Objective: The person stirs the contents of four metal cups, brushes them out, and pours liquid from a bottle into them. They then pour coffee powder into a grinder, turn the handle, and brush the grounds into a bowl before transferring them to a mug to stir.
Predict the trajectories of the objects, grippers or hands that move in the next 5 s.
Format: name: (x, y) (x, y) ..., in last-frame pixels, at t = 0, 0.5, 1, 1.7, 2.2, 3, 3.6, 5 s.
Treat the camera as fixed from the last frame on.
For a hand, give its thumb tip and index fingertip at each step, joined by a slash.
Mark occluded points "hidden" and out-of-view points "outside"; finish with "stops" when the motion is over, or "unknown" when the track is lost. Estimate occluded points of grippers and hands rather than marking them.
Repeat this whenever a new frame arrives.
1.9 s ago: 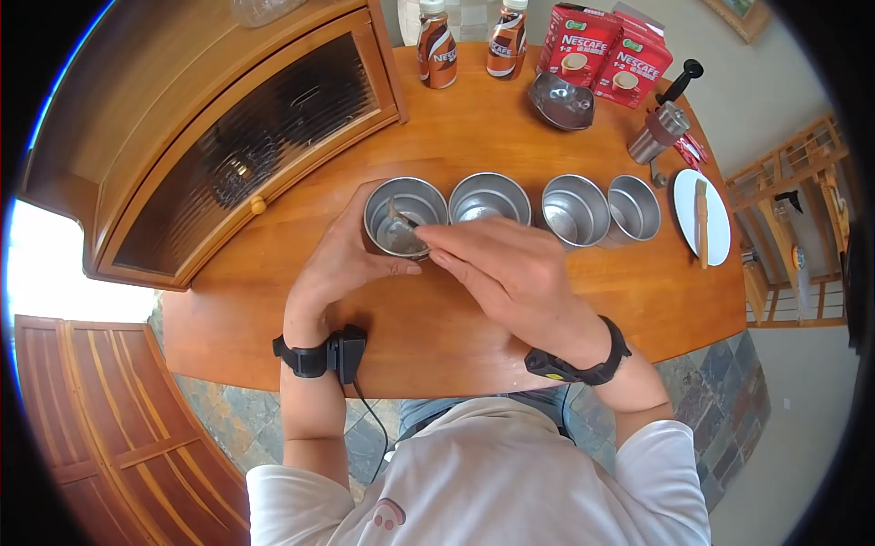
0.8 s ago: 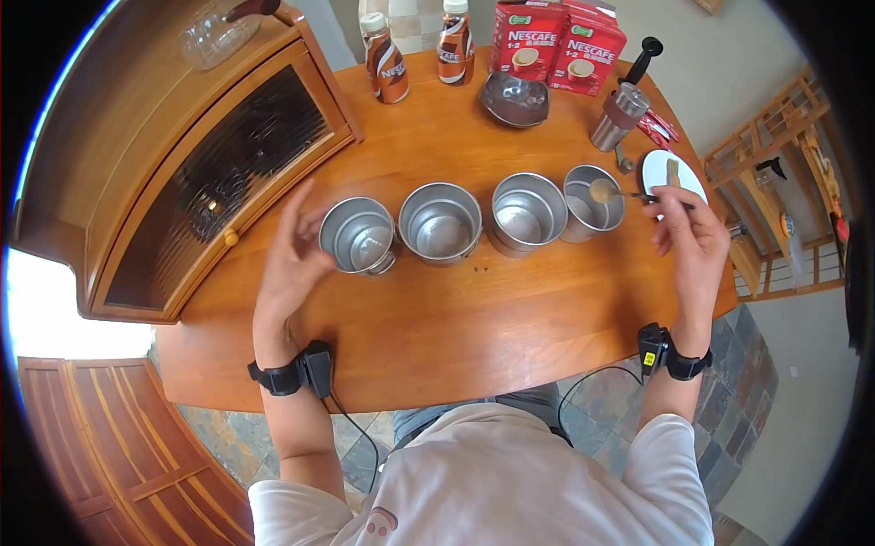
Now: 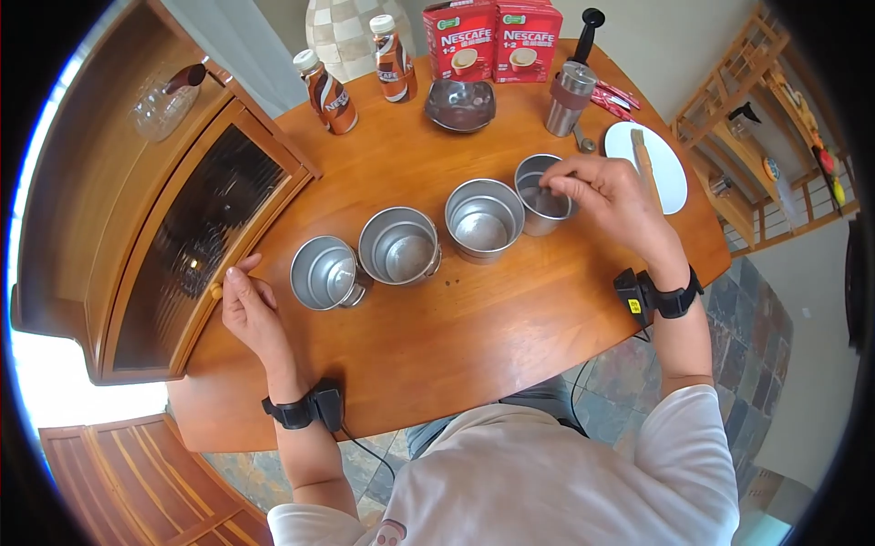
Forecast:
spoon with black handle: (550, 187) (566, 229) (559, 277) (590, 273) (608, 284) (633, 301) (650, 248) (510, 371)
metal cup: (484, 218) (484, 218) (484, 218) (484, 218) (484, 218) (484, 218) (484, 218) (508, 332)
metal cup: (544, 191) (562, 227) (557, 263) (581, 292) (603, 299) (598, 289) (600, 241) (600, 241)
left hand: (231, 271)/(258, 258) (236, 272)/(228, 252) (495, 345)/(484, 298) (575, 324)/(551, 260) (597, 336)/(586, 265) (594, 327)/(577, 258) (542, 326)/(520, 280) (511, 364)/(494, 296)
right hand: (556, 182)/(557, 185) (568, 212)/(565, 220) (566, 277)/(568, 268) (603, 281)/(606, 273) (615, 323)/(616, 317) (650, 329)/(649, 314) (670, 275)/(667, 261) (522, 366)/(523, 358)

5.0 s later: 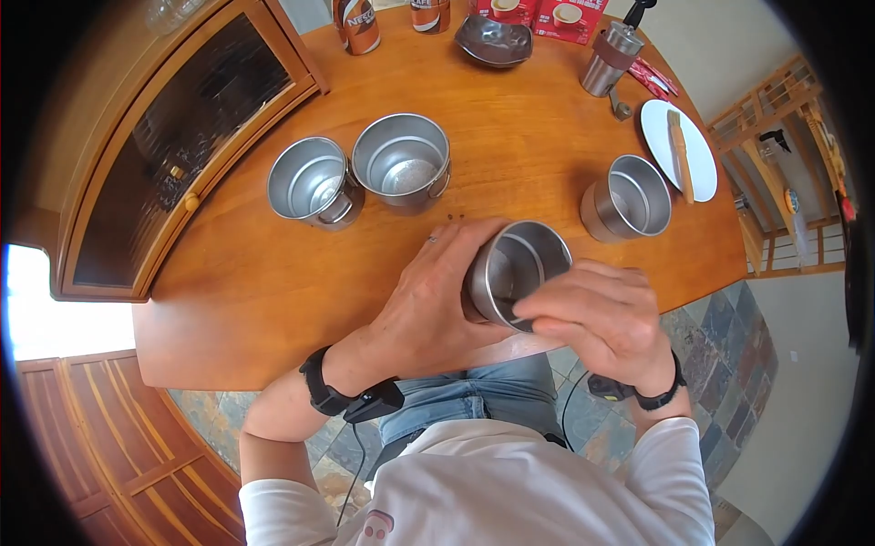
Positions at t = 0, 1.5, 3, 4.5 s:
spoon with black handle: (520, 322) (631, 292) hidden (515, 289)
metal cup with folding handles: (402, 161) (402, 161) (471, 287) (453, 260)
metal cup: (521, 274) (562, 203) stops
left hand: (516, 318)/(510, 226) (538, 276)/(507, 176) (461, 339)/(468, 233) (453, 325)/(442, 207)
right hand: (536, 318)/(540, 306) (690, 347)/(672, 311) (469, 335)/(470, 324) (550, 328)/(548, 301)

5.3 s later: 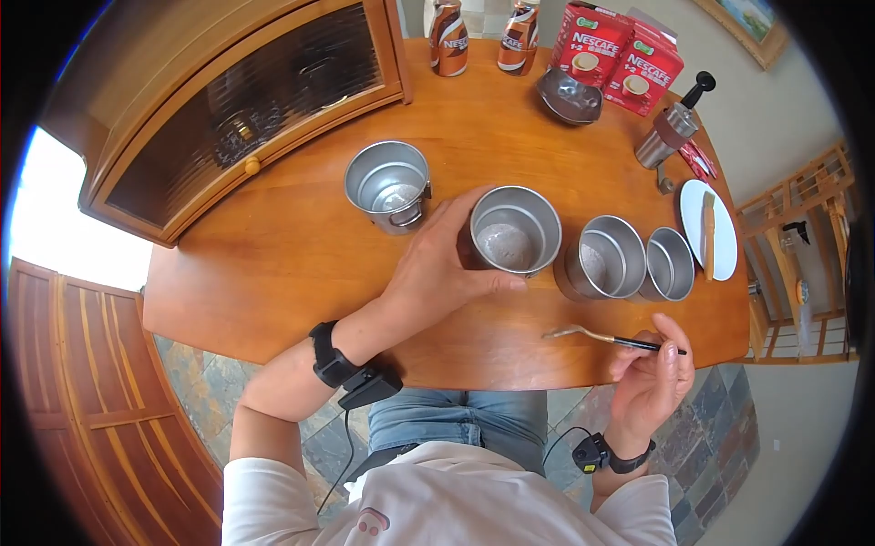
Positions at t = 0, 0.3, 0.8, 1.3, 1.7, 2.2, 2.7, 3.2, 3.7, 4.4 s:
spoon with black handle: (612, 340) (595, 347) (542, 352) (455, 318) (440, 317) (433, 356) (453, 348) (474, 340) (486, 342) (437, 315)
metal cup with folding handles: (388, 183) (388, 183) (388, 188) (427, 314) (428, 323) (433, 316) (433, 315) (437, 308) (436, 313) (436, 326)
left hand: (519, 291)/(494, 195) (479, 299)/(452, 200) (398, 237)/(377, 152) (399, 368)/(447, 276) (397, 372)/(448, 285) (397, 373)/(450, 278) (399, 374)/(451, 276) (401, 372)/(447, 273) (398, 373)/(449, 274) (399, 382)/(459, 285)
right hand: (673, 346)/(653, 322) (662, 342)/(634, 340) (620, 332)/(580, 335) (483, 348)/(475, 332) (459, 345)/(448, 325) (466, 376)/(450, 364) (446, 348)/(436, 338) (496, 369)/(491, 351) (514, 377)/(512, 361) (461, 346)/(456, 335)

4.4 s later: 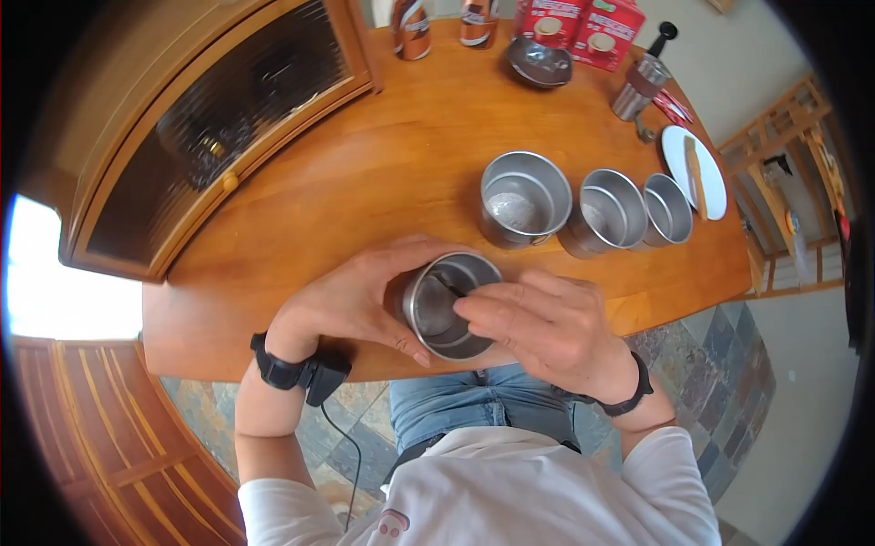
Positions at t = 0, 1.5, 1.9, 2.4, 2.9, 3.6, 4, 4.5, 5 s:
spoon with black handle: (457, 293) (581, 223) (541, 241) (553, 252) (553, 235) (559, 218) (544, 222) (543, 235) (563, 265)
metal cup with folding handles: (454, 306) (407, 207) (415, 223) (398, 229) (410, 245) (414, 248) (424, 238) stops
metal cup with folding handles: (525, 199) (525, 199) (516, 206) (513, 246) (517, 249) (526, 222) stops
left hand: (427, 371)/(470, 260) (390, 240)/(363, 145) (428, 287)/(410, 177) (408, 303)/(393, 179) (407, 309)/(402, 205) (406, 323)/(410, 204) (415, 306)/(409, 196) (414, 300)/(409, 192) (405, 249)/(373, 135)
right hand: (486, 321)/(480, 310) (609, 255)/(605, 241) (564, 244)/(565, 243) (568, 250)/(571, 250) (571, 239)/(573, 235) (577, 228)/(578, 221) (567, 222)/(569, 216) (559, 228)/(560, 224) (576, 303)/(580, 283)

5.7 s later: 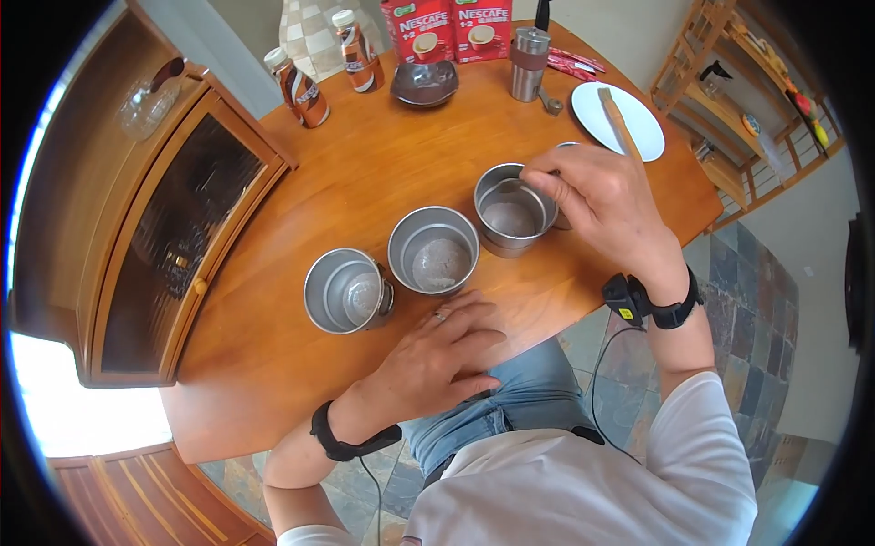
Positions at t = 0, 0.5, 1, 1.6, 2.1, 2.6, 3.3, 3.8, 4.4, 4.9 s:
spoon with black handle: (517, 177) (535, 199) (557, 230) (594, 174) (609, 176) (608, 201) (589, 184) (625, 154) (624, 194) (510, 198)
metal cup: (569, 157) (569, 157) (569, 157) (569, 157) (578, 180) (580, 181) (578, 181) (577, 180) (575, 172) (575, 172)
left hand: (489, 383)/(500, 341) (478, 377)/(492, 336) (463, 344)/(480, 333) (469, 345)/(469, 338) (473, 352)/(472, 337) (474, 348)/(472, 308) (470, 352)/(475, 323) stops
right hand: (537, 183)/(540, 175) (529, 209)/(532, 205) (584, 251)/(582, 240) (590, 164)/(596, 160) (633, 178)/(623, 177) (627, 218)/(626, 208) (587, 166)/(589, 174) (665, 153)/(648, 152) (647, 226)/(644, 213) (516, 195)/(523, 188)

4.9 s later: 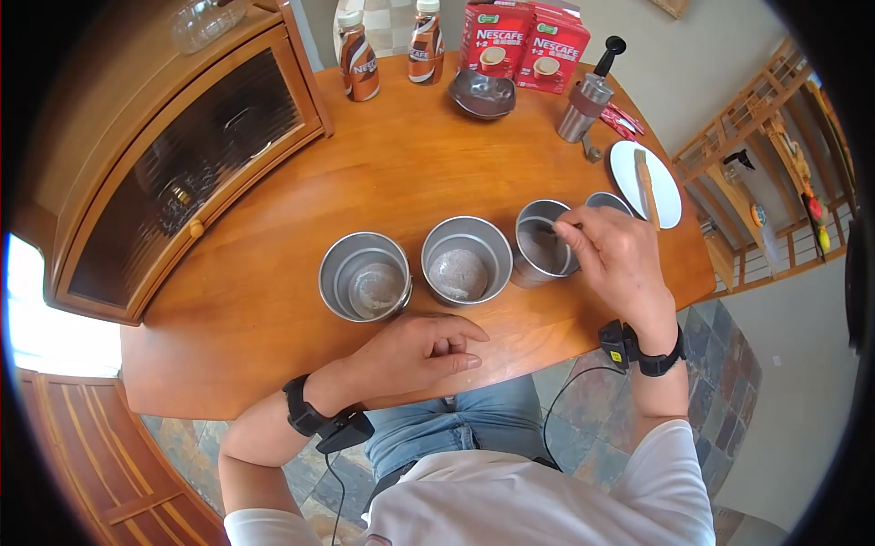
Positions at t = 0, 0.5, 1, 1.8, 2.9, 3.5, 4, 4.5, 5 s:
spoon with black handle: (554, 232) (560, 254) (570, 270) (465, 252) (478, 302) (368, 291) (331, 300) (336, 280) (375, 312)
left hand: (472, 365)/(482, 340) (471, 365)/(482, 338) (472, 362)/(487, 319) (473, 362)/(483, 321) (471, 360)/(485, 314) (467, 366)/(473, 342) (383, 479)/(420, 449) (337, 348)/(358, 219) (349, 339)/(372, 248)
right hand: (561, 231)/(568, 226) (568, 241)/(572, 239) (594, 274)/(589, 269) (475, 264)/(480, 254) (507, 314)/(512, 303) (401, 288)/(391, 281) (339, 302)/(345, 289) (348, 274)/(351, 269) (407, 319)/(402, 309)

